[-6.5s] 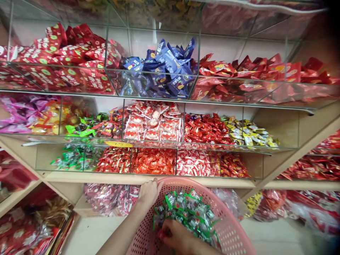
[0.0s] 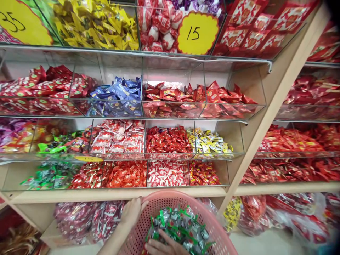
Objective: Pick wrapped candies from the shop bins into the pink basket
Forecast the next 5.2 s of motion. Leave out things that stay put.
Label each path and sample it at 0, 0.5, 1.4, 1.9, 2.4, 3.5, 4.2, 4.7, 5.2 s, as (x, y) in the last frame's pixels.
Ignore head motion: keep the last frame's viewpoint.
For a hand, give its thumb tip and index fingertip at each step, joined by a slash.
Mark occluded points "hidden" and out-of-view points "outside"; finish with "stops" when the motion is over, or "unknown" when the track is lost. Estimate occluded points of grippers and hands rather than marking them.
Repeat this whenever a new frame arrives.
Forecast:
pink plastic basket: (178, 234) (175, 214) (175, 212) (176, 221) (174, 213) (175, 214) (177, 222) (177, 229) (183, 243)
left hand: (147, 199)/(141, 203) (144, 202)/(141, 202) (142, 202)/(140, 203) (143, 203)/(139, 205) (142, 204)/(140, 203) (142, 202)/(141, 200) (143, 203)/(140, 202) (145, 202)/(142, 203) (155, 201)/(150, 202)

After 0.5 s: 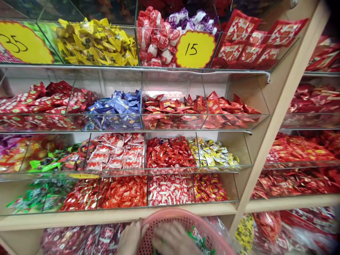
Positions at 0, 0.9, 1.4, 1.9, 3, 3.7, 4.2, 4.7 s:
pink plastic basket: (181, 239) (180, 237) (183, 249) (179, 238) (181, 239) (184, 250) outside outside
left hand: (145, 224)/(142, 224) (143, 225)/(140, 225) (144, 226)/(139, 228) (142, 227)/(140, 226) (143, 225)/(141, 222) (143, 226)/(140, 225) (146, 225)/(142, 226) (157, 224)/(152, 224)

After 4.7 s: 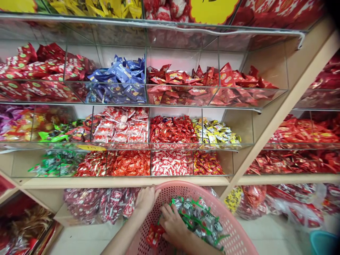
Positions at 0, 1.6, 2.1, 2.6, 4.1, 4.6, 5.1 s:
pink plastic basket: (186, 227) hidden (184, 191) (186, 196) (188, 222) (188, 224) (189, 225)
handful of red wrapped candies: hidden hidden hidden (175, 126) (170, 204) (159, 222) (161, 224)
right hand: (162, 232)/(161, 224) (179, 136)/(175, 130) (172, 133)/(171, 125) (172, 131)/(170, 124) (169, 206)/(168, 205) (160, 230)/(158, 229) (162, 231)/(164, 230)

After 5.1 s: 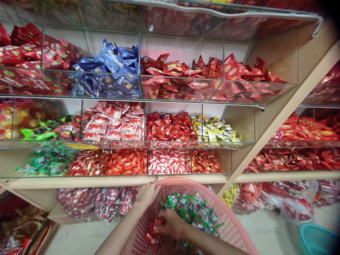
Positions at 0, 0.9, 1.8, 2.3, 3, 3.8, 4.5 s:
pink plastic basket: (186, 225) (187, 216) (187, 201) (187, 201) (187, 201) (187, 203) (188, 215)
red wrapped candy: hidden hidden hidden hidden hidden (180, 130) (175, 169)
right hand: (158, 231)/(160, 230) (159, 237)/(156, 230) (177, 120)/(177, 117) (175, 119)/(176, 120) (181, 132)/(177, 125) (182, 134)/(182, 135) (177, 159)/(177, 163)

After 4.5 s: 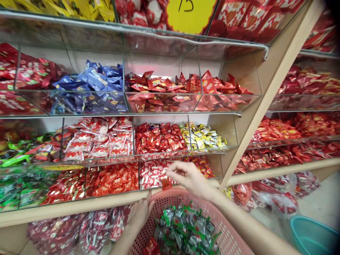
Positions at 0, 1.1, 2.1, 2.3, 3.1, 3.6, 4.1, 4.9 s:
pink plastic basket: (186, 230) (186, 243) (187, 244) (187, 245) (186, 234) (185, 228) (185, 230) (186, 242)
right hand: (168, 173)/(168, 177) (164, 246)/(163, 244) outside/(169, 246) outside/(166, 248) (158, 250)/(155, 243) (173, 141)/(173, 137) (170, 140)/(171, 136) (167, 251)/(162, 244)

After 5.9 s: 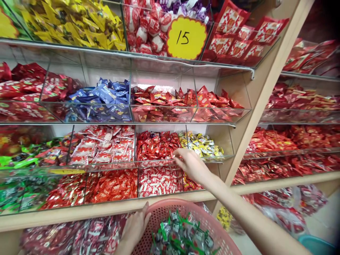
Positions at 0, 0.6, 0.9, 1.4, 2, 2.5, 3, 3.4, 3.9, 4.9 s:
pink plastic basket: (182, 235) (181, 233) (182, 235) (182, 244) (183, 237) (180, 232) (181, 228) (181, 227) (182, 229) (182, 232)
red wrapped candy: hidden (172, 147) (173, 148) (153, 221) hidden hidden hidden hidden hidden hidden
right hand: (177, 158)/(174, 158) (177, 152)/(170, 151) (175, 152)/(173, 152) (153, 227)/(151, 224) outside (156, 227)/(152, 224) (175, 156)/(184, 158) (173, 156)/(182, 159) (173, 153)/(182, 159) (173, 155)/(184, 163)

